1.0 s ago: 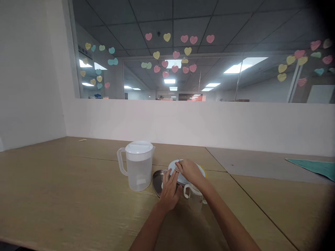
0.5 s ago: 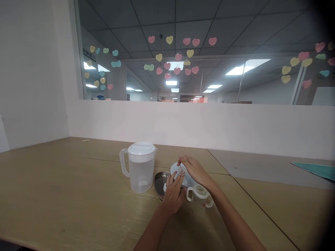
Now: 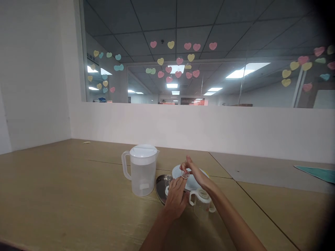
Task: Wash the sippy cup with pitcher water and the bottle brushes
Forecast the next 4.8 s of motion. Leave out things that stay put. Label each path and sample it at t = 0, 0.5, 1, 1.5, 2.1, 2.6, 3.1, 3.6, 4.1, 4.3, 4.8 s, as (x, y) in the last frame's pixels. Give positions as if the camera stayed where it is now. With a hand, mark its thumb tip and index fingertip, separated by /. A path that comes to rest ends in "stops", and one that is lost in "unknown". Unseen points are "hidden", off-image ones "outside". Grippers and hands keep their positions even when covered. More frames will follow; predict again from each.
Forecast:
thin wire straw brush: hidden hidden hidden (187, 170) (186, 171) (185, 171) (187, 170) (190, 168) (192, 166) stops
right hand: (188, 157)/(187, 173) (179, 166)/(181, 171) (177, 175)/(176, 168) (184, 173)/(181, 167) (185, 170)/(183, 172) (185, 165)/(182, 168) (189, 162)/(186, 166) (192, 159)/(189, 161) (196, 157)/(193, 159) (197, 157)/(194, 159) (201, 157)/(196, 158)

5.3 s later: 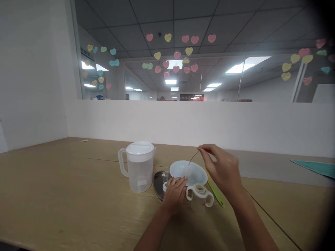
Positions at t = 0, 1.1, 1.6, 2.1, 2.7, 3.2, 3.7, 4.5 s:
clear silicone nipple: (185, 177) (178, 178) (180, 177) (175, 175) (175, 175) (170, 172) (171, 171) (174, 173)
thin wire straw brush: (192, 159) (182, 175) (182, 175) (180, 174) (192, 175) (183, 169) (189, 164) (178, 168)
left hand: (185, 187)/(190, 179) (183, 185)/(186, 178) (182, 183)/(185, 179) (180, 175)/(181, 173) (178, 174)/(178, 173) (173, 172)/(174, 171) (174, 173)/(174, 172) (177, 174)/(177, 172)
right hand: (203, 151)/(199, 150) (181, 178)/(177, 177) (185, 173)/(184, 175) (187, 174)/(186, 176) (208, 167)/(207, 169) (191, 161)/(188, 161) (199, 149)/(195, 157) (177, 161)/(176, 163)

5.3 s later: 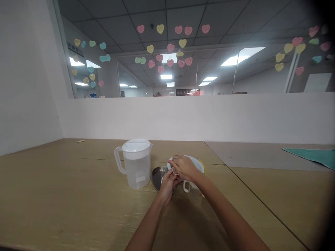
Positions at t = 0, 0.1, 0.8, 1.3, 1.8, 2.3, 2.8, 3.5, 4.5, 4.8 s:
right hand: (169, 161)/(172, 168) (169, 161)/(172, 168) (166, 167)/(163, 172) (169, 162)/(170, 167) (170, 167)/(167, 163) (173, 169)/(171, 166) (174, 167)/(175, 167) (180, 157)/(177, 160) (177, 164)/(177, 164) (178, 166)/(174, 161)

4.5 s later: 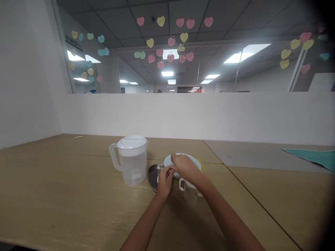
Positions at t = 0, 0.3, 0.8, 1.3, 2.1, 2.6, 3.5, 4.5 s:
clear silicone nipple: (173, 168) (171, 169) (173, 168) (170, 170) (170, 169) (172, 170) (160, 171) (158, 169)
thin wire straw brush: (172, 158) (169, 155) (175, 153) (183, 164) hidden hidden (174, 169) (174, 169)
white screw collar: (159, 179) (159, 179) (159, 179) hidden hidden hidden hidden (164, 172)
left hand: (174, 169)/(175, 170) (173, 169)/(174, 169) (174, 169)/(175, 170) (172, 171)/(173, 171) (171, 170)/(172, 169) (171, 171)/(173, 170) (162, 176)/(166, 175) (162, 168)/(160, 171)
right hand: (173, 162)/(173, 162) (173, 164)/(170, 159) (177, 153)/(175, 152) (188, 155)/(186, 154) (173, 171)/(171, 170) (173, 172)/(171, 170) (187, 173)/(185, 175) (183, 162)/(182, 160)

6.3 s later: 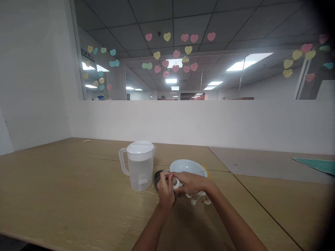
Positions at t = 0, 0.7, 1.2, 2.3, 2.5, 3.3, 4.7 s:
clear silicone nipple: (174, 181) (177, 170) (176, 177) (203, 164) (202, 175) (200, 181) (194, 180)
white screw collar: (177, 183) (177, 171) (180, 173) (203, 171) (201, 180) (200, 186) (194, 184)
left hand: (170, 175)/(171, 176) (177, 180)/(170, 166) (177, 178)/(175, 177) (174, 178)/(179, 172) (186, 184)/(188, 180) (200, 196)/(194, 187) (195, 195)/(194, 194)
right hand: (178, 192)/(170, 182) (181, 177)/(173, 165) (180, 182)/(172, 172) (204, 171)/(201, 166) (202, 181)/(200, 176) (206, 184)/(202, 173) (195, 187)/(195, 179)

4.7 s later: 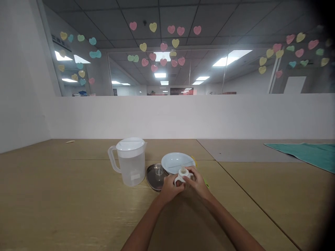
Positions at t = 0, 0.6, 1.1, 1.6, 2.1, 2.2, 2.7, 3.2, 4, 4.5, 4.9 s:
clear dome cap: (159, 170) (159, 170) (159, 170) (157, 169) (157, 169) (157, 169) (186, 170) (185, 171) (185, 170) (185, 170) (190, 168)
left hand: (184, 184)/(184, 183) (185, 184)/(184, 184) (181, 182)/(179, 172) (159, 176)/(159, 169) (161, 176)/(161, 169) (159, 176)/(160, 170) (189, 178)/(190, 169) (186, 178)/(185, 166) (185, 181)/(180, 165) (187, 185)/(178, 166) (192, 188)/(186, 170)
right hand: (184, 177)/(184, 170) (187, 177)/(187, 165) (185, 178)/(187, 169) (184, 178)/(186, 170) (184, 178)/(185, 169) (184, 178)/(185, 169) (184, 179)/(187, 165) (182, 178)/(186, 171) (181, 176)/(187, 176) (186, 176)/(187, 168) (191, 170)/(190, 167)

